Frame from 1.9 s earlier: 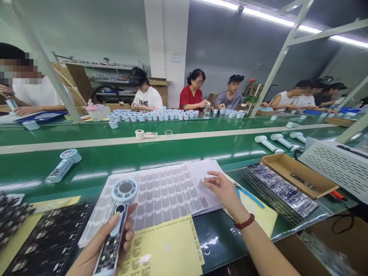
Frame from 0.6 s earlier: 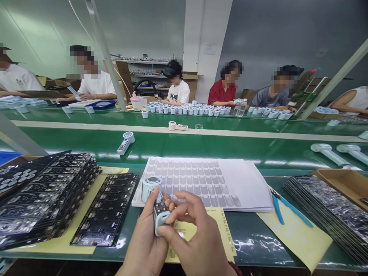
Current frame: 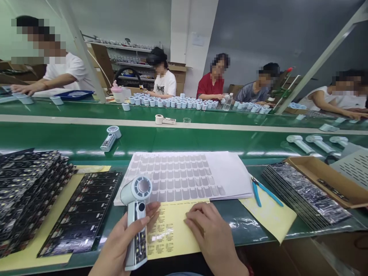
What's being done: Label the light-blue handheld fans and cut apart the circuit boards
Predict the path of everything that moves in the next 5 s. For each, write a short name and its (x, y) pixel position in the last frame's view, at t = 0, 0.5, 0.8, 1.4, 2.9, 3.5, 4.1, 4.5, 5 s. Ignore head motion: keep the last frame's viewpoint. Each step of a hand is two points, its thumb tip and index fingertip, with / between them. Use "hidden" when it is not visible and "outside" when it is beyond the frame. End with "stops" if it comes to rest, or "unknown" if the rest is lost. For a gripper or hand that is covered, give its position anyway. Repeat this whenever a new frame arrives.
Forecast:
light-blue handheld fan: (137, 219) (139, 222) (140, 221) (157, 196) (167, 138) stops
light-blue handheld fan: (110, 138) (110, 138) (110, 138) (110, 138) hidden (147, 157) (143, 204) (137, 208) (137, 207)
small grey sticker: hidden hidden hidden hidden hidden (228, 181) (160, 195) (155, 197) hidden
right hand: (190, 218)/(187, 222) (175, 219)/(172, 226) (174, 219)/(177, 225) (160, 217)/(162, 220) (223, 192)/(221, 179) (232, 180)/(232, 174) (152, 228)/(162, 197) (148, 229)/(156, 200) (145, 230)/(155, 198)

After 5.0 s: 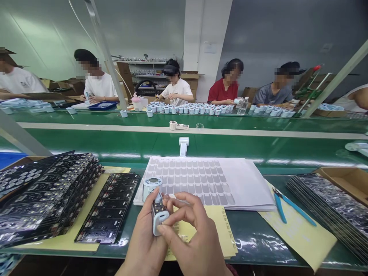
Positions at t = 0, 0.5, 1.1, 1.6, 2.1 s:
light-blue handheld fan: (157, 205) (155, 211) (160, 215) (163, 212) (175, 197)
left hand: (161, 193)/(161, 195) (165, 206)/(166, 203) (173, 210)/(171, 205) (176, 206)/(174, 204) unknown
right hand: (162, 228)/(172, 199) (190, 218)/(189, 219) (189, 233)/(190, 238) (189, 226)/(193, 233) (175, 219)/(178, 224)

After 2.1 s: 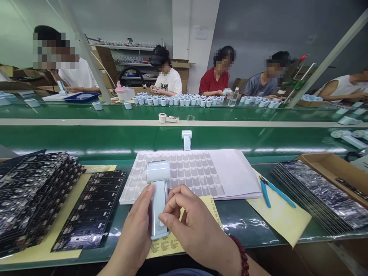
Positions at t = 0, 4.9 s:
light-blue handheld fan: (158, 198) (89, 195)
blue-handled cutters: (271, 189) outside
right hand: (161, 218)/(165, 224) outside

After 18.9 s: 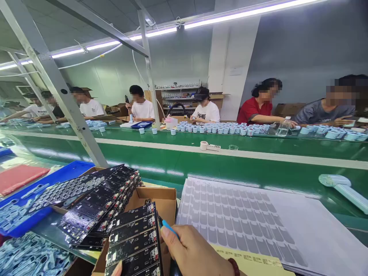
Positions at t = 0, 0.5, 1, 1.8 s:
black circuit board panel: hidden hidden (151, 247) (146, 242)
right hand: (158, 225)/(172, 255) (162, 213)/(169, 249) (163, 201)/(172, 234) (163, 201)/(169, 235)

